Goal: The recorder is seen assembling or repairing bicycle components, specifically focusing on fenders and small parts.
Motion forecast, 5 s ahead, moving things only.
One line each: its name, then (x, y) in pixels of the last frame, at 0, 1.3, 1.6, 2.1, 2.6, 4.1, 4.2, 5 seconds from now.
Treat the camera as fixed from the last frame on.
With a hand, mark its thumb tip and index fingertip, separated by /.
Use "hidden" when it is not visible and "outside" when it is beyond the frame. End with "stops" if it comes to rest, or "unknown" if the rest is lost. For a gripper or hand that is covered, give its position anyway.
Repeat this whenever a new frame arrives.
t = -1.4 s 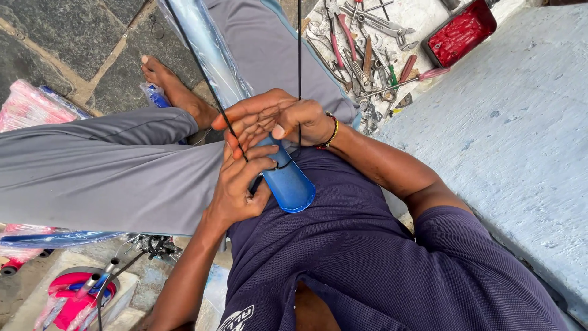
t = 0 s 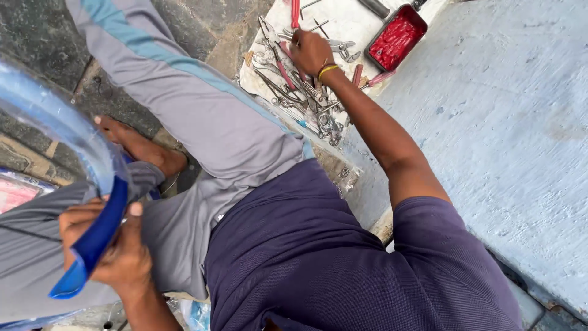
blue plastic-wrapped fender with black wire stay: (87, 147) (94, 140) (103, 142) (92, 133) (91, 153) (64, 175) (63, 174) (84, 174)
long screwdriver with pink handle: (354, 92) (354, 92) (354, 92) (354, 92) (355, 78) (205, 197) (205, 196) (236, 179)
left hand: (140, 203)/(118, 223) (115, 179)/(89, 183) (134, 173)/(116, 174) (106, 197)/(88, 211) (121, 184)/(93, 198) (113, 166)/(106, 180) (113, 166)/(108, 179) (127, 169)/(121, 179)
right hand: (292, 45)/(295, 44) (173, 92)/(160, 63) (160, 94)/(152, 73) (322, 38)/(324, 32) (370, 70)/(364, 60) (265, 210)/(236, 206) (265, 209)/(234, 205) (277, 199)/(286, 196)

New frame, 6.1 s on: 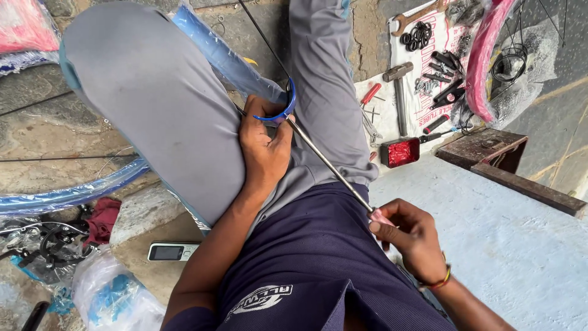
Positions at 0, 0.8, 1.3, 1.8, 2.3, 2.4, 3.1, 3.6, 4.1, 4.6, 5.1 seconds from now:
blue plastic-wrapped fender with black wire stay: (250, 80) (246, 79) (247, 75) (252, 71) (261, 74) (259, 71) (263, 74) (261, 70) (262, 72) (266, 63) (290, 62)
long screwdriver with pink handle: (349, 187) (344, 192) (344, 189) (342, 192) (342, 191) (338, 190) (337, 195) (333, 204) (337, 195) (334, 206) (351, 145)
left hand: (283, 120)/(280, 119) (287, 115)/(279, 116) (276, 123)/(277, 118) (289, 109)/(281, 110) (290, 110)/(283, 111) (290, 110)/(283, 109) (277, 114)/(264, 100) (280, 116)/(263, 98) (280, 112)/(268, 98) (282, 111)/(272, 85) (272, 127)/(263, 108)
right hand: (375, 223)/(371, 223) (380, 222)/(370, 225) (372, 225)/(365, 223) (376, 225)/(369, 225) (377, 223)/(375, 218) (378, 221)/(369, 222) (368, 229)/(378, 212) (373, 244)/(370, 223) (372, 233)/(380, 211) (376, 246)/(371, 223) (361, 150)/(357, 148)

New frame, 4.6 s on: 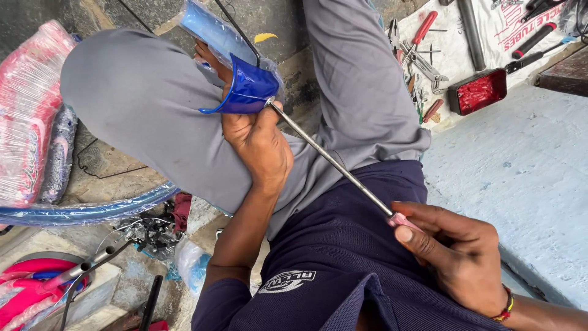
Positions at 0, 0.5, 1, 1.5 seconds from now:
blue plastic-wrapped fender with black wire stay: (243, 60) (272, 47) outside outside
long screwdriver with pink handle: (362, 187) (395, 105) (394, 114) (394, 114)
left hand: (276, 103)/(254, 82) (271, 121)/(253, 107) (371, 141)/(374, 133) unknown
right hand: (403, 232)/(399, 206) (403, 110)/(401, 107) (348, 78)/(322, 81) outside

